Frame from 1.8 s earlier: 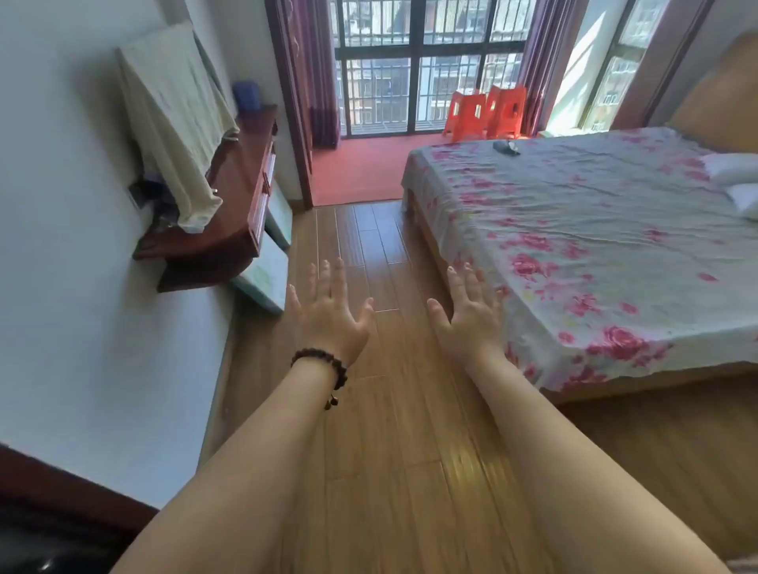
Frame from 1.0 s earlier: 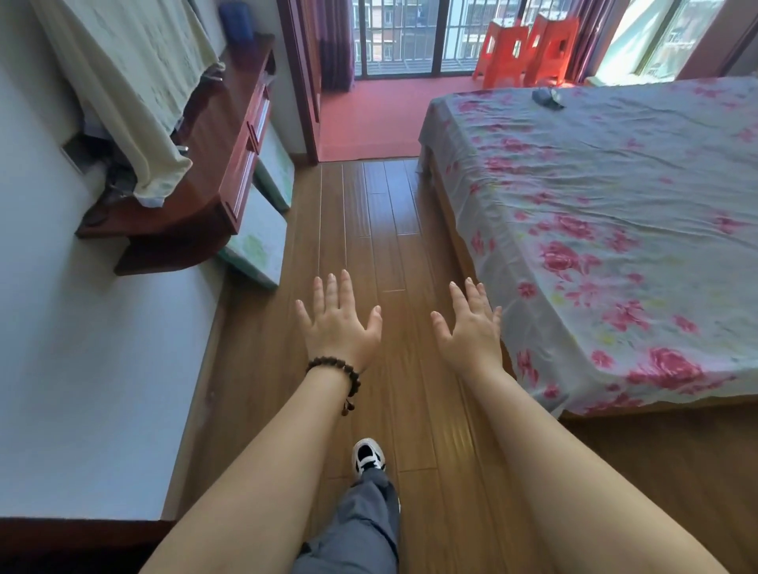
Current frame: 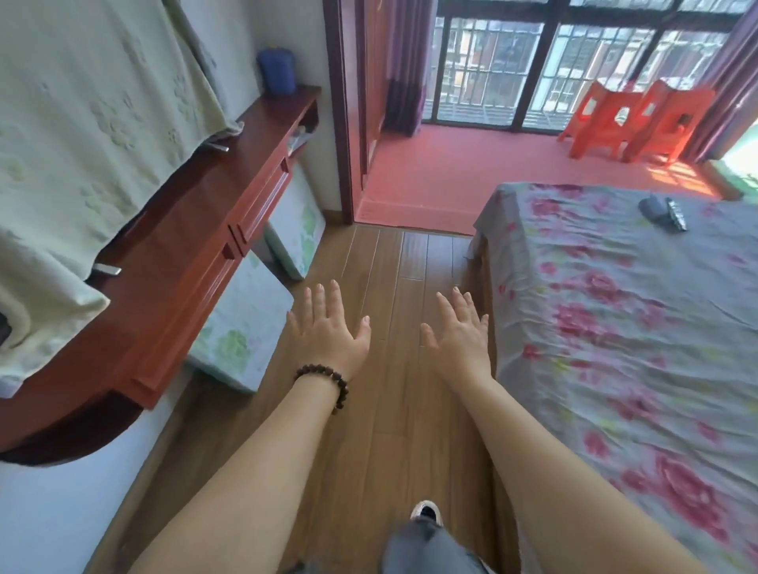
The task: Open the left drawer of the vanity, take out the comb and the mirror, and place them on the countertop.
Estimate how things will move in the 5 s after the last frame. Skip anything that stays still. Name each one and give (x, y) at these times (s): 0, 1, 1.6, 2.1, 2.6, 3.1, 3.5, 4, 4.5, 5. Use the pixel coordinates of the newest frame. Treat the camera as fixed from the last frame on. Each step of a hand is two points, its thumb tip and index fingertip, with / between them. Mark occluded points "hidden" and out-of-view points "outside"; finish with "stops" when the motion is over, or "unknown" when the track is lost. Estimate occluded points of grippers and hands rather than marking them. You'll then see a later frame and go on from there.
red-fronted wooden drawer: (189, 317) (189, 317) (189, 317) (189, 317) (201, 308) (213, 306) (231, 308) (244, 310) (251, 308) (251, 308)
left hand: (362, 314)/(329, 279) (219, 215)/(178, 208) (175, 259)/(128, 267) (193, 319)/(200, 319) (148, 376)/(180, 366) (189, 373)/(207, 363) (231, 380)/(247, 369) (259, 385)/(274, 374) (285, 342)/(289, 347) (236, 331)/(208, 334)
right hand: (426, 320)/(442, 289) (253, 201)/(246, 183) (194, 236)/(175, 227) (224, 260)/(226, 272) (224, 260)/(225, 288) (248, 268)/(250, 290) (280, 274)/(283, 294) (303, 278)/(303, 296) (304, 289)/(306, 298) (240, 292)/(240, 289)

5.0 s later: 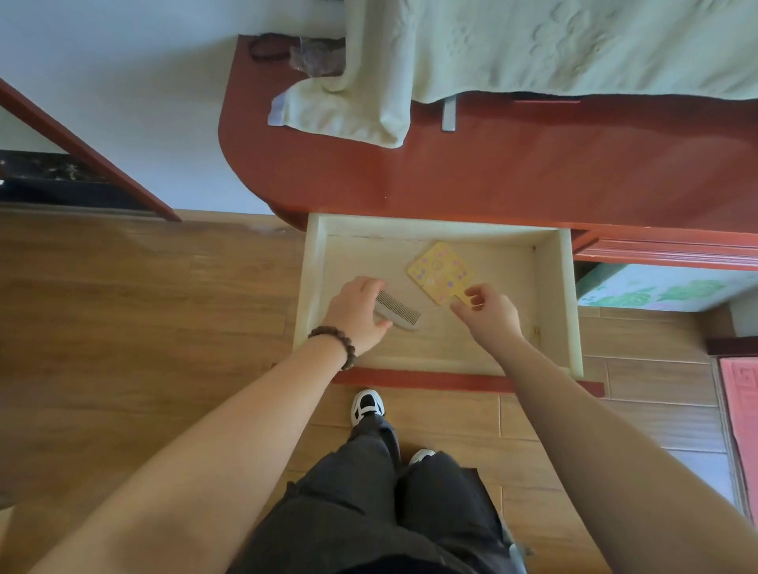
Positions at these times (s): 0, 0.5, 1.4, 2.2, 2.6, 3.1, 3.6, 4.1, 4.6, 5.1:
red-fronted wooden drawer: (436, 314) (436, 314) (436, 314) (436, 314) (436, 314) (436, 314) (436, 314) (436, 304) (434, 277) (431, 249)
cream comb: (394, 310) (395, 314) (390, 274) (474, 166) (476, 161) (472, 167) stops
yellow hand mirror: (443, 275) (442, 276) (478, 259) (543, 152) (533, 151) stops
left hand: (389, 316)/(383, 279) (388, 321)/(384, 286) (384, 285)/(380, 274) (476, 175)/(469, 148) (492, 202)/(478, 170) (466, 223)/(459, 186) (416, 360)/(369, 313) (403, 379)/(308, 348) (407, 306)/(319, 275) (397, 240)/(314, 218)
right hand: (454, 300)/(465, 292) (458, 303)/(471, 293) (508, 289)/(510, 274) (561, 185)/(559, 182) (547, 200)/(542, 171) (539, 217)/(537, 183) (487, 375)/(544, 340) (470, 382)/(572, 380) (478, 308)/(567, 304) (488, 246)/(560, 241)

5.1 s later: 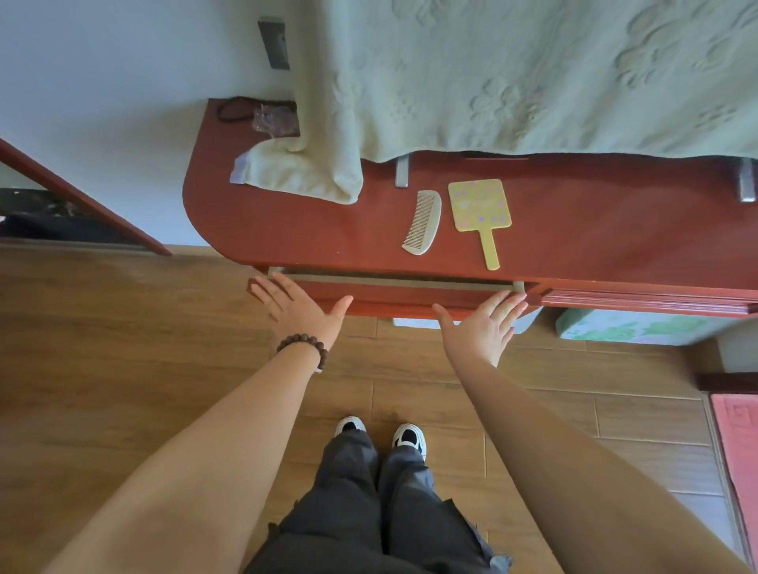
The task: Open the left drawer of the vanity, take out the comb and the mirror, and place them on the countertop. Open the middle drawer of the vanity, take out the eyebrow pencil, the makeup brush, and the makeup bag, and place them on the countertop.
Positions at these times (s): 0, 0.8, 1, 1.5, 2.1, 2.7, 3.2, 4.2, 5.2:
red-fronted wooden drawer: (646, 303) (646, 303) (646, 303) (646, 303) (646, 303) (646, 303) (654, 305) (682, 340) (685, 375)
left hand: (350, 293)/(269, 273) (363, 271)/(285, 275) (361, 272)/(285, 273) (403, 325)/(384, 286) (556, 367)/(545, 318) (648, 336)/(607, 327) (579, 292)/(578, 306) (604, 374)/(591, 372) (628, 451)/(626, 455)
right hand: (438, 299)/(510, 294) (420, 275)/(497, 286) (420, 276)/(495, 286) (475, 334)/(511, 313) (623, 400)/(651, 387) (740, 347)/(741, 334) (730, 305)/(685, 313) (737, 378)/(699, 376) outside/(716, 449)

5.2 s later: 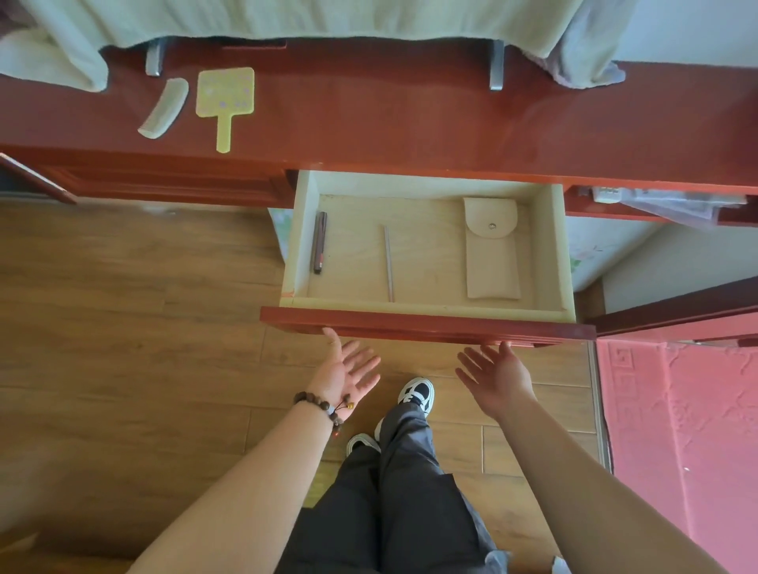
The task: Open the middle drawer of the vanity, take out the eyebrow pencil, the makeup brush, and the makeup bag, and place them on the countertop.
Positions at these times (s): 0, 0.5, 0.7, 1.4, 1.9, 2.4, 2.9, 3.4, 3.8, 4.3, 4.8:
dark eyebrow pencil: (320, 241) (320, 241) (320, 241) (327, 228) (348, 231) (326, 125) (315, 107) (314, 106) (348, 109) stops
thin silver makeup brush: (388, 264) (388, 264) (388, 264) (390, 267) (384, 262) (380, 156) (361, 121) (364, 114) stops
cream makeup pouch: (491, 249) (491, 249) (491, 249) (491, 249) (491, 249) (491, 249) (491, 249) (491, 249) (491, 249) (489, 245) (475, 243)
left hand: (333, 324)/(367, 342) (352, 279)/(348, 265) (366, 247)/(347, 227) (340, 246)/(325, 231) (348, 235)/(342, 230) (329, 131)/(319, 119) (318, 104)/(303, 100) (319, 104)/(304, 101) (362, 130)/(347, 112) (437, 171)/(415, 124) (435, 172)/(414, 127)
right hand: (499, 341)/(474, 344) (434, 284)/(425, 289) (413, 251)/(418, 258) (371, 265)/(395, 255) (392, 259)/(389, 258) (375, 143)/(378, 140) (360, 105)/(361, 103) (361, 98)/(373, 106) (475, 167)/(480, 183) (472, 243)/(516, 236) (467, 239)/(484, 231)

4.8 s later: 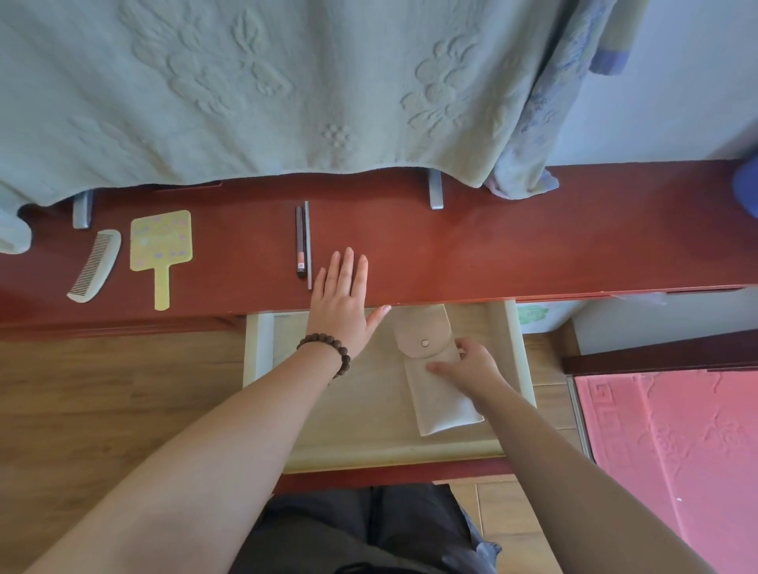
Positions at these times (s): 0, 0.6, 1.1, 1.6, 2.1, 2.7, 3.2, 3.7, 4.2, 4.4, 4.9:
red-fronted wooden drawer: (385, 396) (385, 396) (385, 396) (385, 396) (385, 396) (391, 388) (387, 359) (386, 335) (381, 317) (380, 316) (372, 321)
cream makeup pouch: (436, 368) (425, 264) (399, 232) stops
left hand: (386, 302)/(359, 256) (385, 299)/(360, 252) (386, 301)/(360, 255) (382, 304)/(355, 257) (367, 418)/(316, 371) (343, 501)/(235, 502) (339, 417)/(241, 427) (338, 350)/(255, 362) (341, 314)/(259, 317) (340, 312)/(259, 316) (351, 337)/(299, 313)
right hand: (427, 365)/(444, 348) (426, 257)/(439, 244) (399, 224)/(425, 222) (422, 251)/(444, 231) (424, 414)/(457, 380) (431, 485)/(535, 478) (427, 411)/(519, 407) (423, 346)/(507, 346) (420, 303)/(497, 301) (419, 302)/(497, 300) (455, 309)/(503, 303)

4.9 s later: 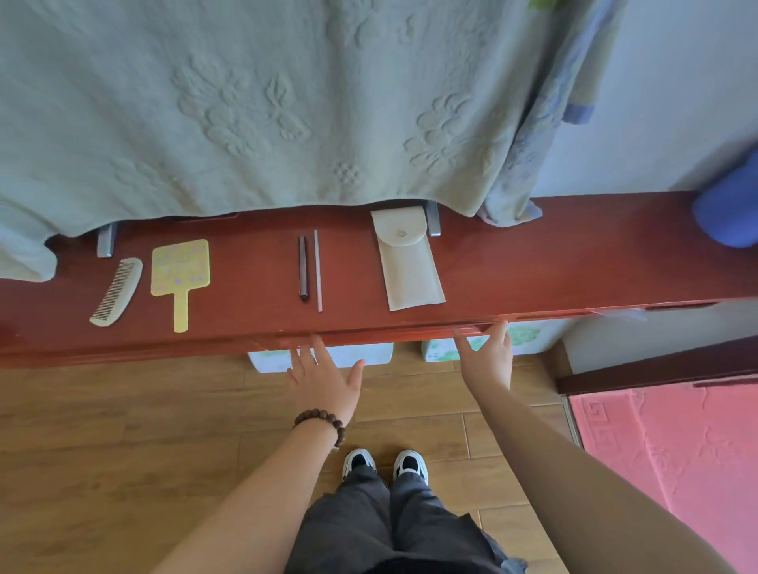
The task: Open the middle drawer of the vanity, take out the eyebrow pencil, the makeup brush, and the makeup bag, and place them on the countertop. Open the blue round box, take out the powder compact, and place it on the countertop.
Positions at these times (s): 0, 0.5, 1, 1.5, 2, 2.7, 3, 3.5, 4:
left hand: (360, 354)/(310, 333) (508, 319)/(474, 275) (683, 273)/(654, 223) outside outside outside outside outside outside
right hand: (455, 326)/(498, 320) (562, 339)/(593, 328) (736, 297)/outside outside outside outside outside outside outside

